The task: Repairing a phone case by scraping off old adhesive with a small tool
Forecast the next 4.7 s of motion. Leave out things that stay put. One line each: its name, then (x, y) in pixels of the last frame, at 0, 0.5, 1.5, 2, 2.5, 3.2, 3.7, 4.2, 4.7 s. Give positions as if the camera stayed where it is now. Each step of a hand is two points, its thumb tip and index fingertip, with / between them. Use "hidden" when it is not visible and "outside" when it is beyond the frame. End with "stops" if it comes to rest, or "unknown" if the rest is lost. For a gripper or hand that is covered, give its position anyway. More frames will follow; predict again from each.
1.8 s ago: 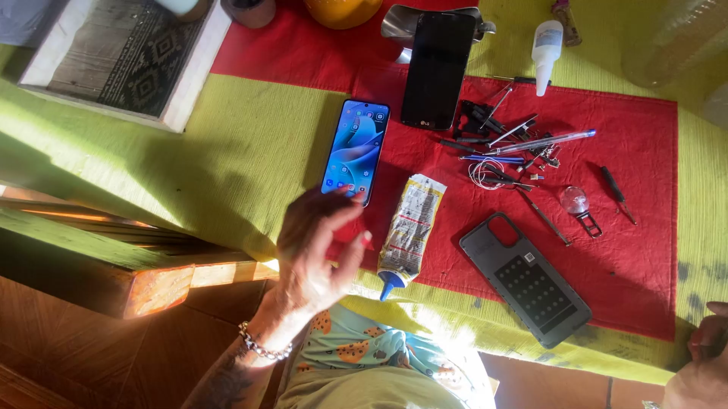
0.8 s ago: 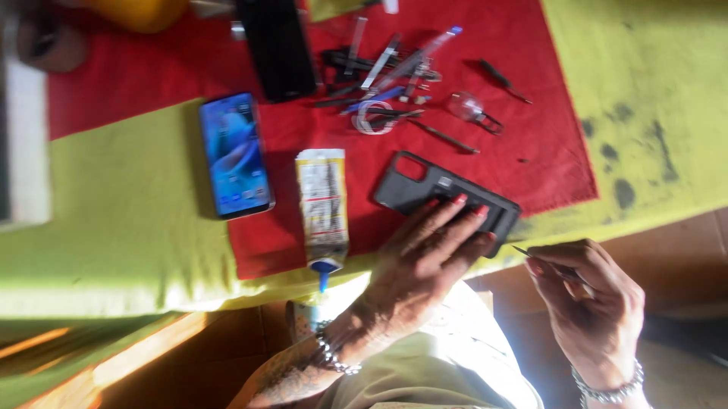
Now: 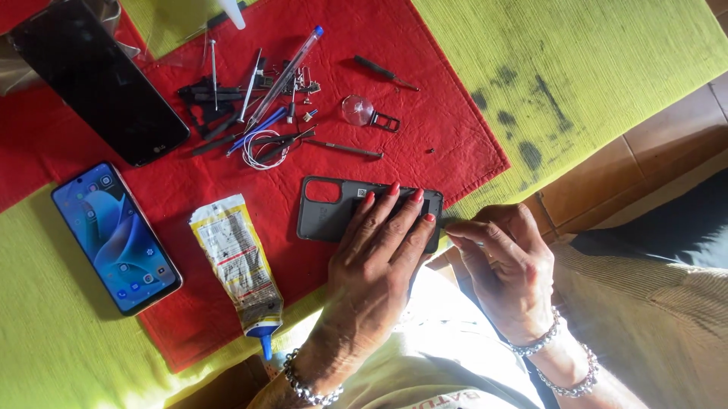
dark gray phone back cover: (370, 214) (312, 215) (312, 223) (312, 223) (312, 223) (312, 223) (301, 212) (326, 218) (325, 218)
small metal scraping tool: (469, 239) (459, 233) (449, 256) (449, 260) (452, 255) (454, 251) (443, 234) (433, 249) (429, 244)
left hand: (413, 238)/(433, 214) (363, 242)/(378, 223) (338, 284)/(345, 282) (335, 288)/(342, 288) (316, 285)/(328, 300) (315, 302)/(322, 313) (375, 274)/(358, 226) (370, 255)/(383, 226) (375, 251)/(384, 231)
right hand: (461, 232)/(449, 225) (444, 229)/(441, 214) (444, 207)/(423, 215) (432, 227)/(425, 220) (438, 216)/(435, 218) (441, 220)/(426, 215) (436, 246)/(431, 234) (420, 252)/(416, 246) (417, 245)/(414, 241)

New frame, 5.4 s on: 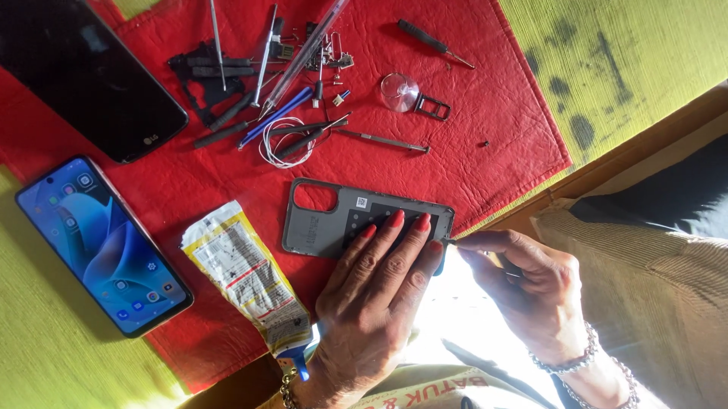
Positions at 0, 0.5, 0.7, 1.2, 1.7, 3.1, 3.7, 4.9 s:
small metal scraping tool: (478, 252) (483, 257) (484, 248) (485, 248) (487, 248) (489, 239) (490, 232) (530, 213)
left hand: (433, 268)/(440, 243) (436, 270)/(439, 244) (438, 270)/(443, 246) (436, 274)/(442, 246) (436, 273)/(442, 251) (434, 275)/(442, 250) (432, 276)/(444, 248) (460, 295)/(439, 251)
right hand: (466, 256)/(461, 252) (464, 256)/(459, 251) (466, 245)/(462, 242) (464, 250)/(463, 247) (464, 250)/(462, 246) (471, 237)/(468, 233) (471, 236)/(469, 233) (524, 212)/(512, 197)

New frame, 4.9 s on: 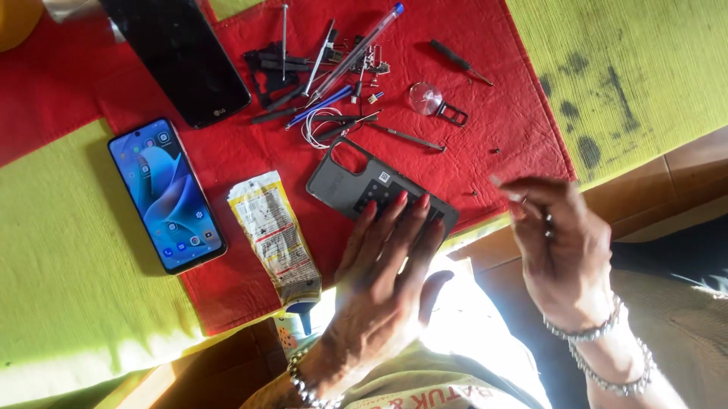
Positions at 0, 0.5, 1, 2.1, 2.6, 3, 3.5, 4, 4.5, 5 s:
dark gray phone back cover: (382, 193) (378, 183) (369, 175) stops
small metal scraping tool: (527, 204) (466, 258) (459, 254) stops
left hand: (455, 269)/(441, 223) (393, 269)/(411, 256) (393, 249)/(403, 231) (392, 254)/(404, 233) (394, 255)/(403, 231) (390, 261)/(407, 234) (390, 260)/(405, 233) (385, 267)/(403, 234) (394, 260)/(405, 236) (389, 268)/(407, 237)
right hand: (522, 204)/(512, 189) (452, 256)/(449, 250) (445, 252)/(442, 246) (452, 247)/(451, 242) (444, 249)/(440, 242) stops

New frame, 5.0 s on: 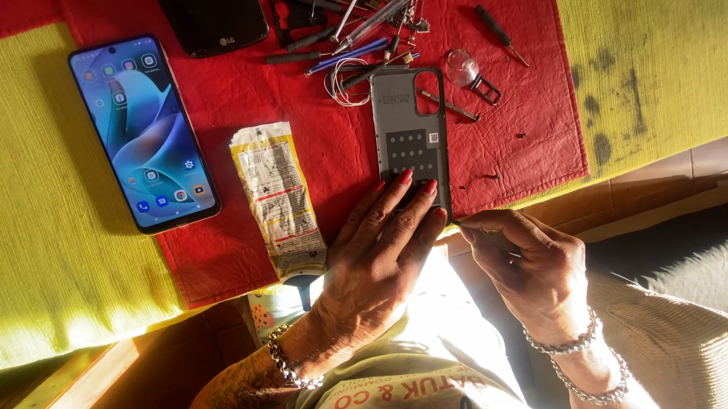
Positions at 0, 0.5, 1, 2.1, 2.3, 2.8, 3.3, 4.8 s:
dark gray phone back cover: (412, 147) (410, 147) (410, 146) (411, 147) (412, 148) (414, 153) (412, 156) (421, 164)
small metal scraping tool: (488, 236) (487, 236) (487, 237) (495, 230) (517, 226) (466, 253) (463, 241) (473, 258)
left hand: (424, 246)/(443, 215) (423, 246)/(441, 214) (426, 247)/(442, 215) (425, 239)/(440, 214) (427, 234)/(442, 218) (437, 234)/(442, 212) (426, 240)/(439, 215) (448, 247)/(447, 225)
right hand: (465, 232)/(462, 222) (469, 233)/(462, 223) (467, 236)/(465, 226) (470, 223)/(471, 220) (482, 232)/(505, 213) (473, 232)/(452, 232) (457, 227)/(450, 226) (472, 251)/(459, 242)

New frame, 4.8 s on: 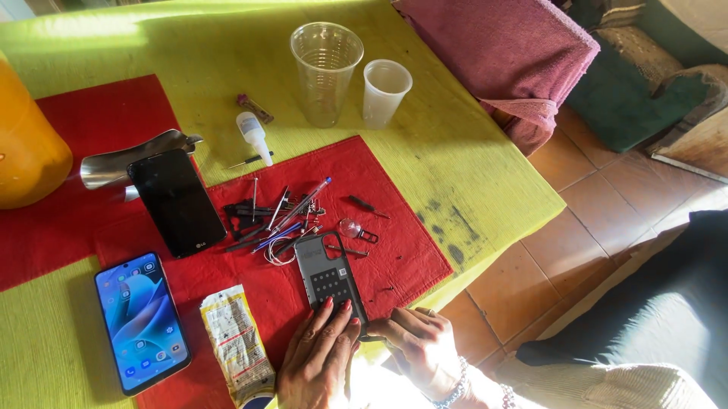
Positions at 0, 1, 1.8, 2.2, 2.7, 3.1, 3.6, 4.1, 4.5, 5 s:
small metal scraping tool: (377, 339) (383, 334) (387, 323) (381, 324) (380, 322) (382, 321) (379, 314) stops
left hand: (361, 337)/(359, 322) (342, 333)/(347, 320) (348, 346)/(356, 321) (347, 334)/(349, 323) stops
right hand: (372, 333)/(367, 330) (370, 331)/(362, 316) (379, 319)/(369, 317) (370, 318)/(365, 321) (367, 319)/(364, 317) (369, 319)/(366, 318) (367, 309)/(363, 310) stops

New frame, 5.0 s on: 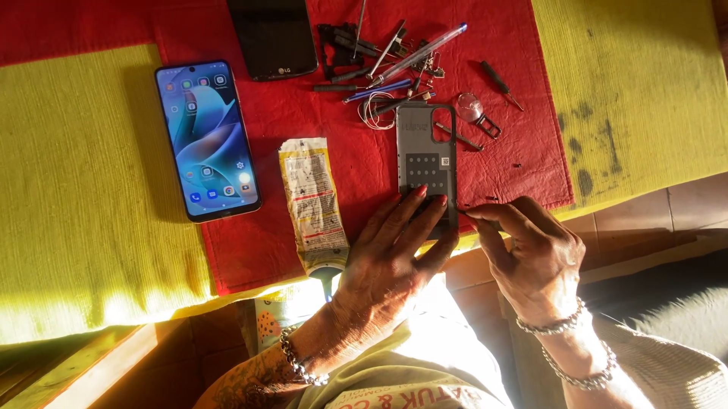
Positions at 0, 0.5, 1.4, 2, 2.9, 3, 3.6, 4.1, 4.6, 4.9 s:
small metal scraping tool: (489, 223) (499, 217) (469, 224) (468, 248) (468, 236) (471, 247) (477, 274) (500, 257) (523, 214) (519, 225)
left hand: (444, 236)/(458, 221) (440, 238)/(460, 223) (439, 251)/(458, 232) (438, 243)/(453, 228) (441, 240)/(450, 234) (440, 242)/(448, 234) (449, 244)/(437, 237) (432, 244)/(431, 246) (443, 237)/(457, 224) (450, 243)/(458, 221)
right hand: (477, 211)/(469, 212) (484, 207)/(494, 201) (474, 216)/(458, 201) (480, 228)/(454, 228) (476, 217)/(459, 224) (477, 229)/(457, 234) (469, 249)/(455, 233) (477, 246)/(470, 228) (530, 217)/(519, 208) (507, 219)/(500, 204)

